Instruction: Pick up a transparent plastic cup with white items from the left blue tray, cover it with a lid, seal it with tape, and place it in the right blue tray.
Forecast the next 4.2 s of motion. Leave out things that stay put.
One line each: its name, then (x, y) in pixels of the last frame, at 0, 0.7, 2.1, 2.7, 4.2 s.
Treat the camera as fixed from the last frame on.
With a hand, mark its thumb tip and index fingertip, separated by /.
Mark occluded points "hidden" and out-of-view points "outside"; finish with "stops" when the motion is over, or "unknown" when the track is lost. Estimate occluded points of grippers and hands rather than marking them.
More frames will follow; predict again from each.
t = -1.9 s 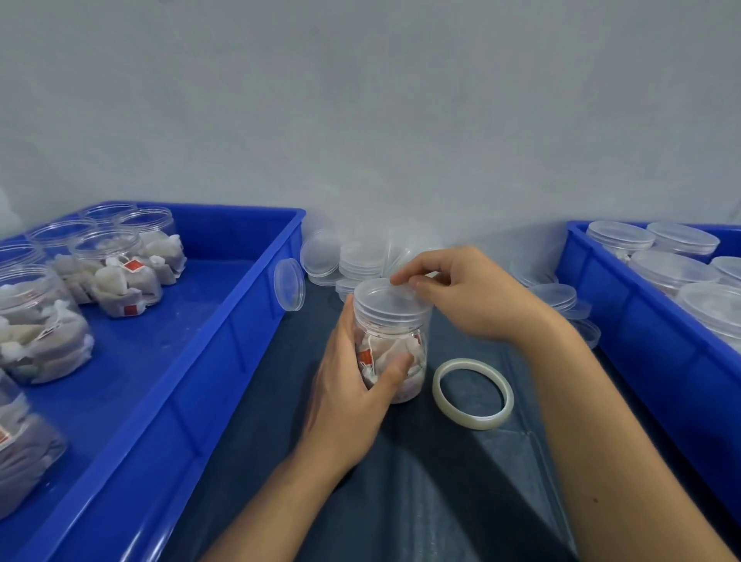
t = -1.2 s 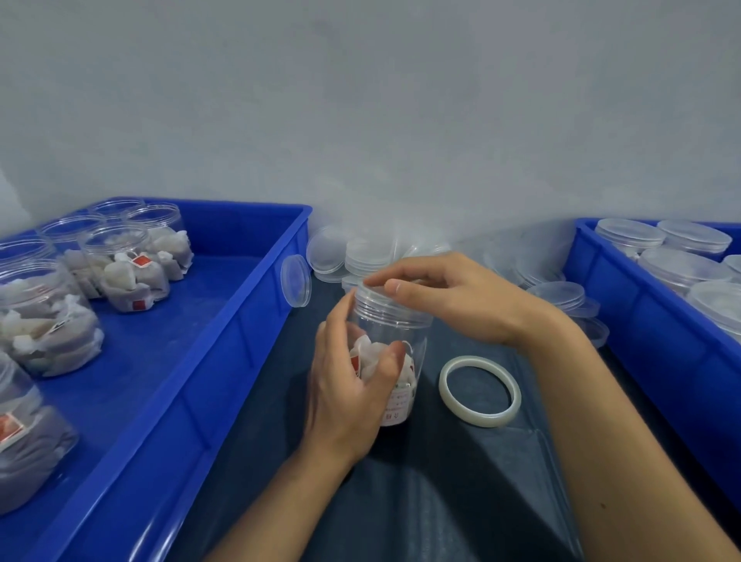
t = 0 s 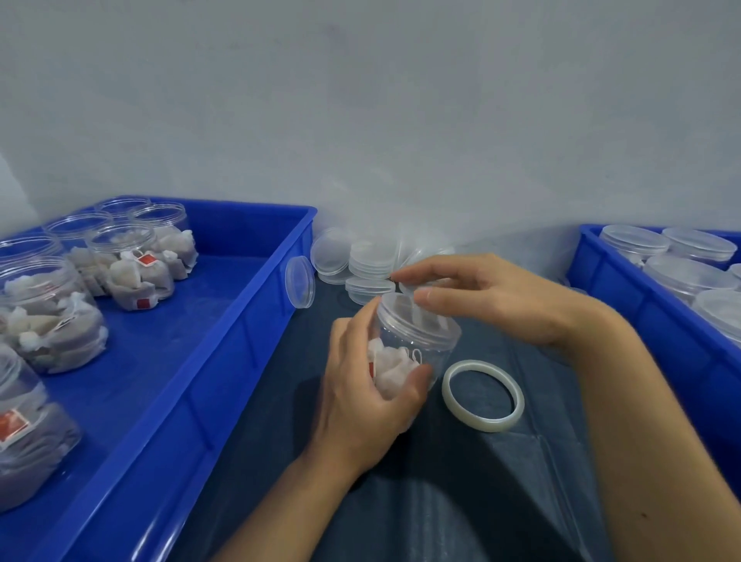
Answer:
clear plastic jar of tea bags: (405, 362) (406, 362) (410, 362) (406, 360) (393, 352)
clear round plastic lid: (419, 317) (426, 320) (424, 319) (419, 319) (392, 309)
roll of clear tape: (483, 395) (483, 395) (483, 395) (483, 395) (482, 373)
left hand: (426, 363)/(386, 297) (441, 373)/(387, 292) (434, 369)/(386, 294) (444, 382)/(385, 292) (427, 365)/(353, 297)
right hand: (409, 301)/(391, 282) (399, 325)/(390, 284) (399, 327)/(396, 279) (394, 334)/(395, 273) (474, 386)/(483, 394)

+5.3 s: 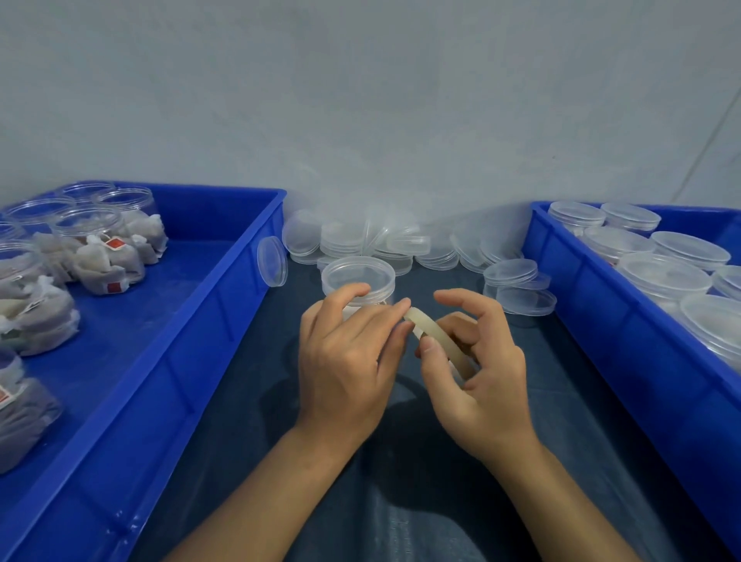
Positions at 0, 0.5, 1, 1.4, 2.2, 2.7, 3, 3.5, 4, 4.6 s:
roll of clear tape: (441, 344) (437, 337) (436, 334) (436, 336) (427, 343) (435, 320) (443, 309) (437, 311) (439, 325) (445, 333)
left hand: (398, 319)/(398, 303) (402, 324)/(400, 303) (403, 326)/(402, 313) (405, 319)/(407, 319) (396, 330)/(396, 333) (411, 310)/(406, 304) (406, 314)/(409, 310) (405, 315)/(405, 308) (418, 320)/(415, 321) (416, 318)/(419, 312)
right hand: (427, 338)/(437, 298) (442, 346)/(437, 303) (445, 344)/(427, 308) (449, 347)/(428, 314) (445, 351)/(419, 321) (454, 347)/(423, 312) (450, 344)/(420, 309) (444, 345)/(415, 311) (456, 345)/(423, 314) (461, 340)/(438, 304)

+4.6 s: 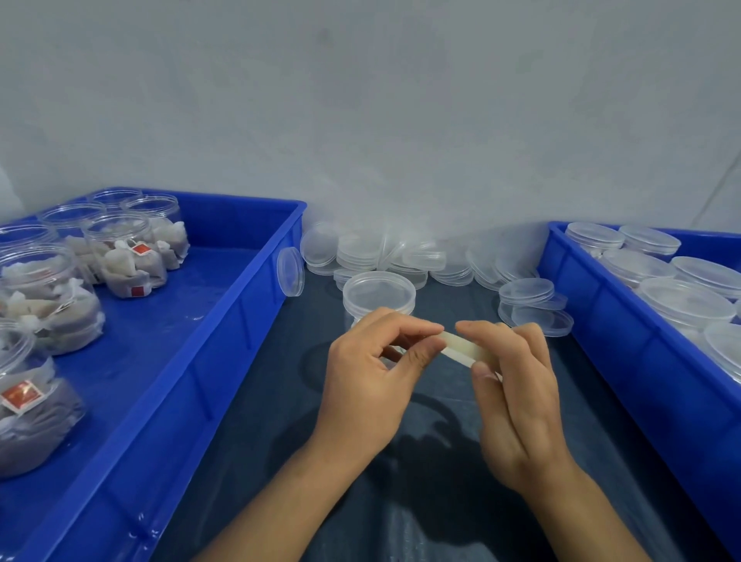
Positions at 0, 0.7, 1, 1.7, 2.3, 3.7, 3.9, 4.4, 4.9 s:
roll of clear tape: (469, 353) (481, 381) (483, 393) (488, 373) (490, 374) (462, 391) (457, 386) (470, 363) (463, 323)
left hand: (438, 336)/(440, 330) (445, 370)/(449, 373) (442, 388)/(447, 392) (424, 369)/(421, 375) (449, 364)/(452, 366) (430, 357)/(432, 363) (428, 355)/(431, 360) (423, 353)/(429, 364) (382, 331)/(379, 336)
right hand: (482, 360)/(461, 323) (502, 376)/(476, 339) (500, 383)/(470, 344) (507, 369)/(486, 336) (501, 370)/(481, 338) (465, 372)/(439, 341) (463, 373)/(436, 340) (455, 356)/(443, 330) (437, 332)/(429, 298)

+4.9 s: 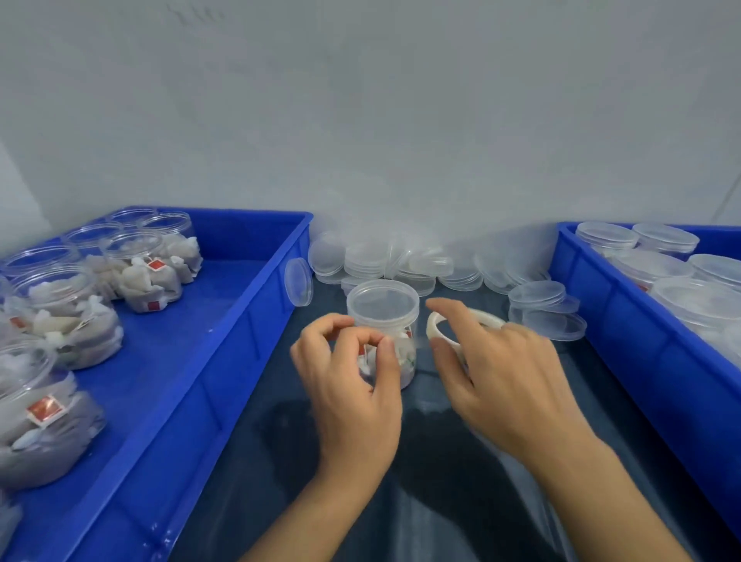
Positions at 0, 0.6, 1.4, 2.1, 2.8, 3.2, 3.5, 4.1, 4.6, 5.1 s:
clear plastic jar of tea bags: (384, 337) (384, 337) (384, 337) (384, 337) (358, 345) (366, 359) (372, 363) (376, 370) (375, 364) (373, 362)
clear round plastic lid: (383, 301) (383, 301) (383, 301) (383, 301) (363, 302) (371, 309) (377, 313) (379, 316) stops
roll of clear tape: (465, 331) (440, 340) (439, 341) (436, 339) (420, 347) (431, 343) (442, 342) stops
left hand: (384, 341)/(382, 346) (367, 334)/(371, 339) (368, 331)/(369, 337) (356, 320)/(340, 304) (375, 319)/(342, 295) (378, 318)/(355, 312) (380, 318)/(360, 321) (382, 316)/(356, 314) (345, 306)/(372, 321) (401, 321)/(374, 304)
right hand: (439, 341)/(430, 307) (413, 335)/(413, 309) (410, 330)/(416, 312) (408, 332)/(418, 317) (416, 343)/(399, 307) (424, 334)/(421, 313) (426, 331)/(427, 312) (426, 328)/(426, 321) (422, 330)/(424, 323) (418, 330)/(418, 322)

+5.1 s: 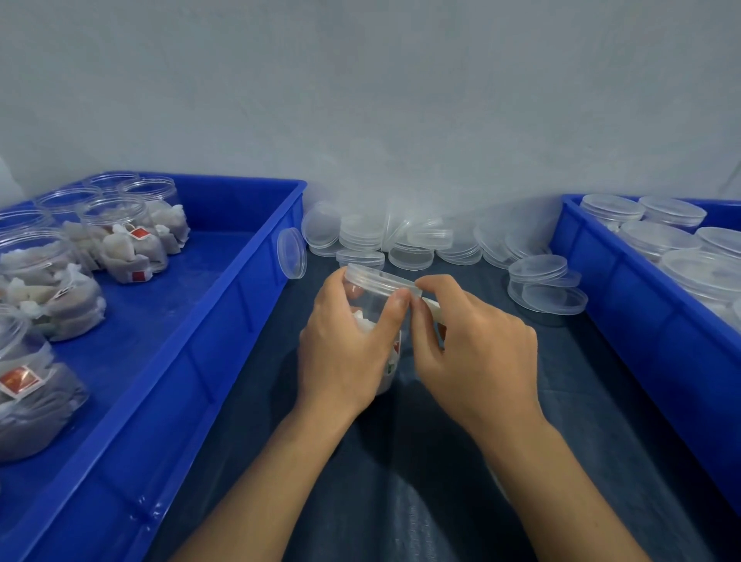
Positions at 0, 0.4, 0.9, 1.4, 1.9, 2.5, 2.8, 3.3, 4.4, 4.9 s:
clear plastic jar of tea bags: (373, 331) (366, 331) (375, 337) (377, 337) (372, 329) (366, 329) (365, 326) (366, 330) (363, 333) (358, 335)
roll of clear tape: (441, 315) (438, 315) (449, 311) (448, 316) (439, 317) (438, 318) (437, 318) (435, 320) (433, 324) (430, 327)
left hand: (403, 289)/(373, 273) (385, 280)/(358, 276) (396, 286)/(370, 283) (396, 287)/(365, 275) (403, 296)/(351, 250) (406, 298)/(350, 256) (402, 293)/(344, 251) (412, 304)/(375, 268) (412, 313)/(368, 277) (404, 310)/(359, 271)
right hand: (420, 299)/(420, 291) (421, 307)/(418, 283) (434, 305)/(435, 295) (430, 310)/(422, 288) (414, 306)/(414, 287) (426, 314)/(412, 286) (425, 317)/(409, 289) (431, 318)/(409, 294) (427, 316)/(407, 294) (427, 325)/(402, 297)

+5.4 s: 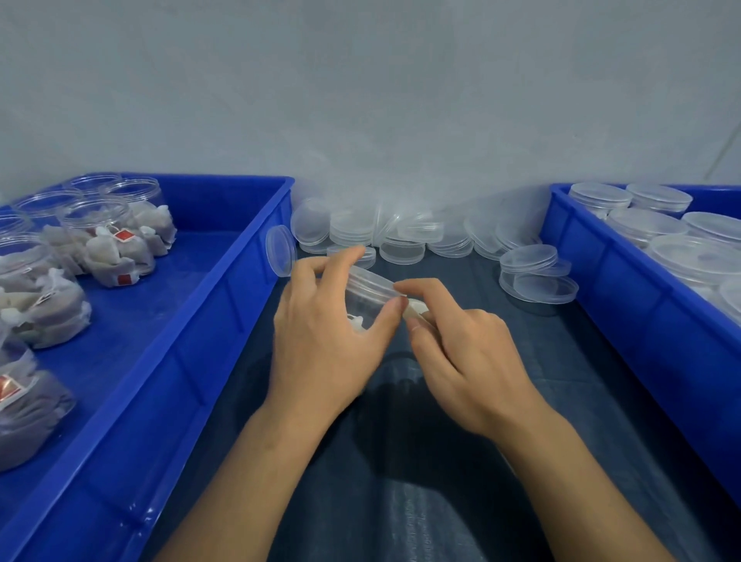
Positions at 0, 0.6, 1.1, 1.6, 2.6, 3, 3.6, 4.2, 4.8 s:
left hand: (400, 300)/(362, 249) (397, 298)/(366, 272) (392, 295)/(360, 276) (407, 302)/(363, 277) (403, 305)/(347, 249) (403, 302)/(341, 252) (396, 291)/(358, 263) (387, 290)/(350, 264) (397, 296)/(350, 262)
right hand: (416, 315)/(397, 291) (425, 320)/(391, 288) (421, 317)/(397, 290) (420, 318)/(399, 289) (436, 327)/(401, 292) (430, 323)/(397, 287) (415, 311)/(395, 280) (409, 313)/(391, 285) (419, 308)/(396, 282)

